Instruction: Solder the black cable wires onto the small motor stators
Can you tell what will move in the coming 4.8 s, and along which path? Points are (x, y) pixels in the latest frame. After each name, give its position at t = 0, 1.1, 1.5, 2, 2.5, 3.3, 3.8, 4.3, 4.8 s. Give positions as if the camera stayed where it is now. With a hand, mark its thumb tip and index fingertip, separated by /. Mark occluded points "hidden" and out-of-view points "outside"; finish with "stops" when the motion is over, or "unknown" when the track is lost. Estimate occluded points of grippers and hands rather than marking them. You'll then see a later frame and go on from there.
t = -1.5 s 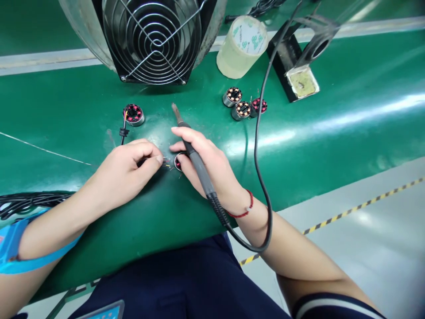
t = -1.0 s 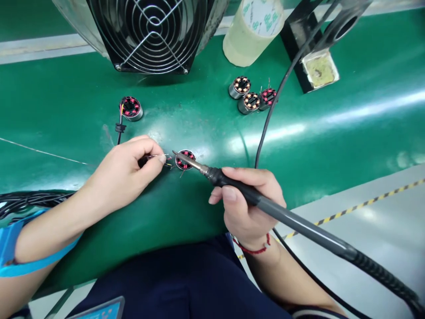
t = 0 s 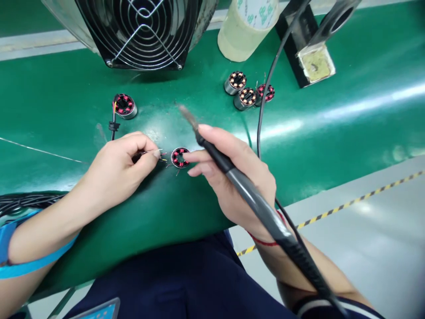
soldering iron: (246, 188) (196, 163) (198, 161) (193, 160) (254, 217) (259, 217) (254, 211) (198, 170) (188, 159)
bundled black cables: (30, 204) (8, 209) (8, 209) (11, 207) (18, 204) (28, 202) (28, 202) (24, 205) (20, 205)
thin silver solder wire: (41, 151) (17, 133) (18, 145) (25, 138) (32, 141) (44, 145) (44, 145) (37, 144) (32, 145)
left hand: (156, 151)/(153, 165) (155, 152)/(155, 160) (158, 161)/(160, 169) (154, 156)/(155, 165) (155, 158)/(155, 167) (155, 157)/(155, 166) (155, 157)/(156, 165) (155, 155)/(157, 163) (154, 153)/(157, 162)
right hand: (198, 165)/(190, 134) (171, 159)/(155, 132) (172, 159)/(156, 130) (171, 153)/(154, 129) (205, 185)/(210, 176) (202, 196)/(211, 183) (205, 189)/(208, 172) (175, 159)/(152, 136) (174, 152)/(152, 133)

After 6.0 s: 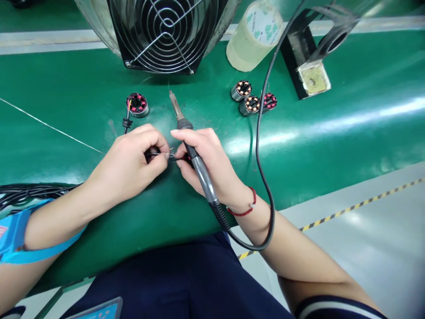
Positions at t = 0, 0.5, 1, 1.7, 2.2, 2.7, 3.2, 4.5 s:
soldering iron: (198, 164) (238, 179) (267, 215) (267, 211) (241, 184) (201, 161) (196, 159) (214, 149)
red-wound motor stator: (187, 157) (186, 152) (186, 152) (186, 152) (185, 151) (185, 150) (185, 152) (149, 116)
bundled black cables: (33, 194) (39, 193) (50, 190) (51, 190) (46, 192) (44, 192) (32, 194) outside
thin silver solder wire: (50, 127) (59, 133) (70, 139) (72, 139) (66, 136) (65, 134) (56, 125) outside
left hand: (164, 154)/(167, 159) (167, 155)/(167, 162) (167, 156)/(168, 162) (167, 154)/(168, 160) (167, 153)/(168, 158) (171, 152)/(173, 157) (167, 156)/(162, 160) (138, 123)/(135, 131)
right hand: (183, 159)/(168, 139) (200, 155)/(193, 130) (214, 194)/(223, 181) (217, 190)/(225, 175) (199, 157)/(186, 136) (183, 151)/(171, 135) (183, 160)/(170, 131) (192, 146)/(189, 118)

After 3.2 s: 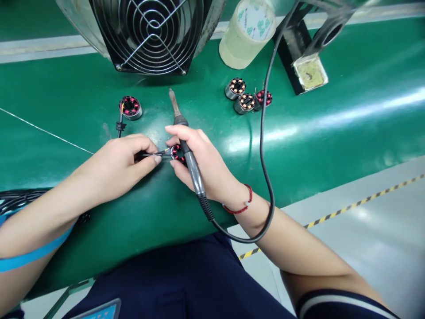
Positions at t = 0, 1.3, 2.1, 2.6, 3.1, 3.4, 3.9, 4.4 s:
soldering iron: (190, 159) (207, 149) (214, 160) (215, 141) (213, 145) (223, 143) (222, 145) (203, 178)
red-wound motor stator: (178, 153) (137, 119) (84, 83) outside hidden hidden hidden hidden
red-wound motor stator: (131, 108) (131, 108) (99, 92) (84, 47) outside outside stops
bundled black cables: (27, 200) outside (8, 209) (36, 106) (50, 82) (23, 51) outside outside
thin silver solder wire: (46, 132) outside outside outside hidden hidden hidden hidden
left hand: (161, 157)/(157, 162) (130, 125)/(128, 134) (116, 108)/(102, 96) outside (43, 74)/(29, 94) outside outside (161, 171)/(155, 189)
right hand: (177, 161)/(162, 132) (185, 147)/(180, 119) (193, 154)/(183, 135) (197, 138)/(190, 124) (197, 139)/(185, 121) (208, 129)/(195, 104) (204, 131)/(192, 114) (178, 165)/(165, 147)

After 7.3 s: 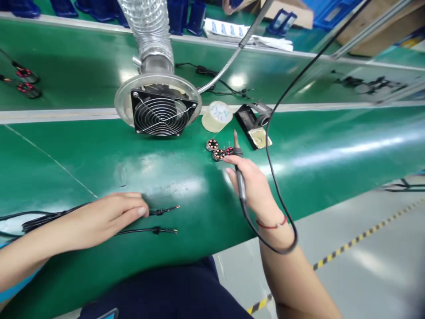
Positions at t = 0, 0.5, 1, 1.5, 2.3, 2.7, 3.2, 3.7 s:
soldering iron: (240, 175) (191, 197) (182, 193) (183, 192) (186, 188) (184, 188) (179, 189) (181, 192)
copper-wound motor stator: (218, 154) (179, 182) (171, 185) (171, 185) (174, 183) (168, 180) stops
thin silver solder wire: (52, 159) (60, 147) (72, 147) (68, 159) (79, 145) (73, 152) (67, 151) (75, 136)
left hand: (147, 204)/(144, 221) (163, 176)/(156, 182) (160, 182)/(159, 190) (165, 185)/(157, 192) (159, 183)/(159, 186) (157, 174)/(160, 180) (158, 172)/(157, 174) (158, 170)/(163, 173)
right hand: (226, 170)/(221, 160) (186, 189)/(172, 178) (177, 191)/(164, 176) (167, 191)/(166, 174) (169, 187)/(173, 169) (172, 186)/(171, 169) (168, 187)/(164, 167) (169, 188)/(165, 168)

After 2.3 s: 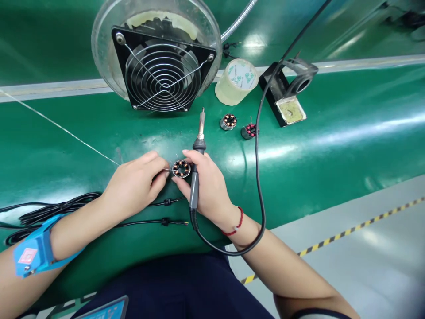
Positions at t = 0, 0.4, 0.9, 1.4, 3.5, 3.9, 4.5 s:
soldering iron: (196, 175) (193, 176) (187, 177) (190, 180) (220, 178) (208, 183) (204, 175)
bundled black cables: hidden hidden hidden hidden outside outside (38, 194)
thin silver solder wire: (60, 127) (55, 136) (48, 136) (53, 116) hidden hidden outside
left hand: (163, 170)/(164, 174) (161, 160)/(164, 167) (161, 157)/(161, 159) (161, 156)/(167, 158) unknown
right hand: (175, 175)/(179, 153) (179, 173)/(177, 153) (174, 174)/(168, 150) (175, 175)/(170, 153) (203, 164)/(199, 146) (193, 172)/(186, 154) (195, 171)/(182, 152)

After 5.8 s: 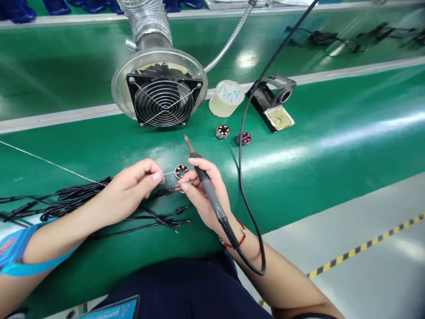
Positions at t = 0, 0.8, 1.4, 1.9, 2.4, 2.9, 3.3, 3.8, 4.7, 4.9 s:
soldering iron: (207, 188) (203, 183) (221, 207) (229, 206) (227, 205) (195, 188) (189, 178) (191, 182) (193, 180) (195, 178)
bundled black cables: (73, 197) (85, 188) (86, 186) (92, 185) (92, 186) (91, 186) (88, 188) stops
thin silver solder wire: (53, 164) (75, 151) (73, 162) (86, 167) (89, 168) (88, 165) (86, 161) (89, 150) (87, 155) (86, 155)
left hand: (164, 176)/(160, 185) (168, 176)/(163, 181) (161, 177)/(162, 180) (161, 180)/(162, 181) (160, 179)/(162, 180) (161, 177)/(161, 178) (162, 171)/(162, 171) (165, 172)/(162, 173) (163, 175)/(165, 179) (163, 175)/(165, 178)
right hand: (182, 186)/(189, 163) (187, 179)/(185, 160) (194, 189)/(193, 177) (193, 195)/(198, 185) (194, 195)/(200, 183) (177, 175)/(164, 160) (177, 172)/(166, 156) (175, 175)/(166, 157) (175, 171)/(165, 156) (179, 168)/(170, 152)

